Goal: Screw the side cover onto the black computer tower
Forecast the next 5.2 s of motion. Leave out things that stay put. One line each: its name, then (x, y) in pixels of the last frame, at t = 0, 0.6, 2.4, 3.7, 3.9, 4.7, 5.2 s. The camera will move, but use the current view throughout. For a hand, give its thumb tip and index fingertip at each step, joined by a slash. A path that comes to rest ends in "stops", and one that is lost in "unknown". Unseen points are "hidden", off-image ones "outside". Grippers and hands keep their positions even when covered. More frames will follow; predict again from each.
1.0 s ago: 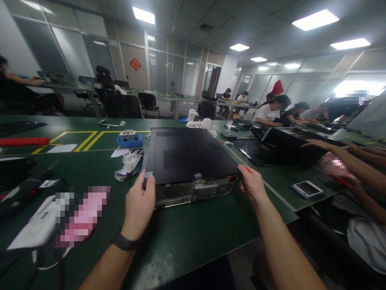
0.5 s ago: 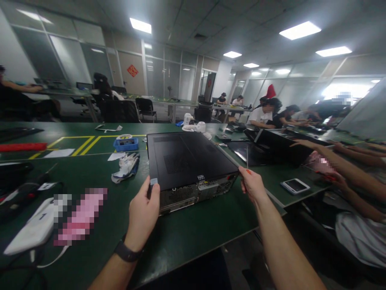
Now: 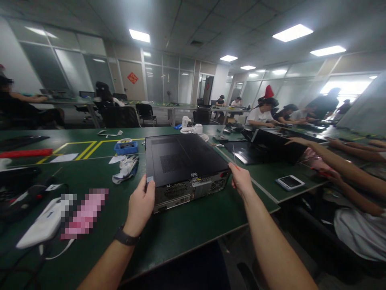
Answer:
black computer tower: (184, 167) (181, 169) (182, 173) (186, 177) (187, 175) (189, 167) (189, 165)
orange and black screwdriver: (237, 177) (236, 182) (239, 185) (248, 192) (247, 188) (240, 175) (241, 175)
left hand: (151, 181)/(149, 173) (138, 182)/(138, 174) (136, 186)/(138, 178) (133, 190)/(136, 181) (136, 187)/(138, 179) (146, 176)/(145, 170) (149, 171)/(146, 165)

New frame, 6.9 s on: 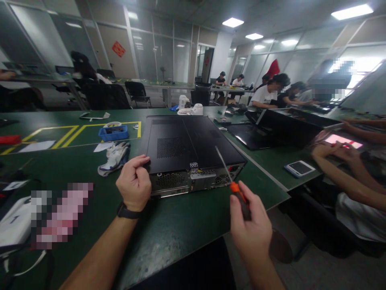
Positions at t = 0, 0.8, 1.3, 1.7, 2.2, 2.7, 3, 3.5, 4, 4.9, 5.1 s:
black computer tower: (190, 151) (187, 151) (177, 153) (169, 149) (165, 140) (163, 135) stops
orange and black screwdriver: (234, 187) (253, 149) (241, 156) (230, 143) (219, 136) (208, 139) (174, 151) (169, 167) (176, 171) (170, 175) (165, 178)
left hand: (139, 166)/(148, 159) (142, 160)/(140, 152) unknown
right hand: (234, 197)/(237, 185) (242, 153)/(243, 160) (231, 159)/(233, 167) (222, 146)/(224, 153) (213, 138)/(213, 143) (200, 137)/(203, 146) (175, 158)/(179, 153) (175, 179)/(172, 172) (185, 183)/(181, 179) (175, 186)/(171, 186) (167, 191)/(161, 187)

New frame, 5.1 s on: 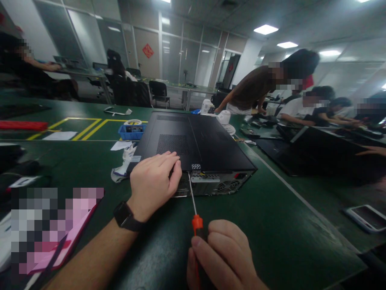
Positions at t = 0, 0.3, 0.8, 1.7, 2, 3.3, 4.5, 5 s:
orange and black screwdriver: (197, 222) (197, 223) (198, 223) (193, 224) (187, 224) (189, 223) (192, 223) hidden
right hand: (199, 246)/(193, 241) (189, 251)/(187, 237) (195, 256)/(191, 239) (180, 267)/(185, 236) outside/(182, 242) (181, 279)/(174, 236) outside/(187, 246) unknown

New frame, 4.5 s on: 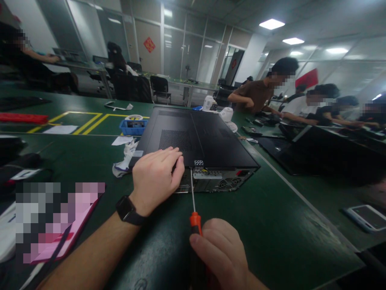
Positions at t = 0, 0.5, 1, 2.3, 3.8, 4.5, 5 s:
orange and black screwdriver: (195, 218) hidden hidden (205, 218) stops

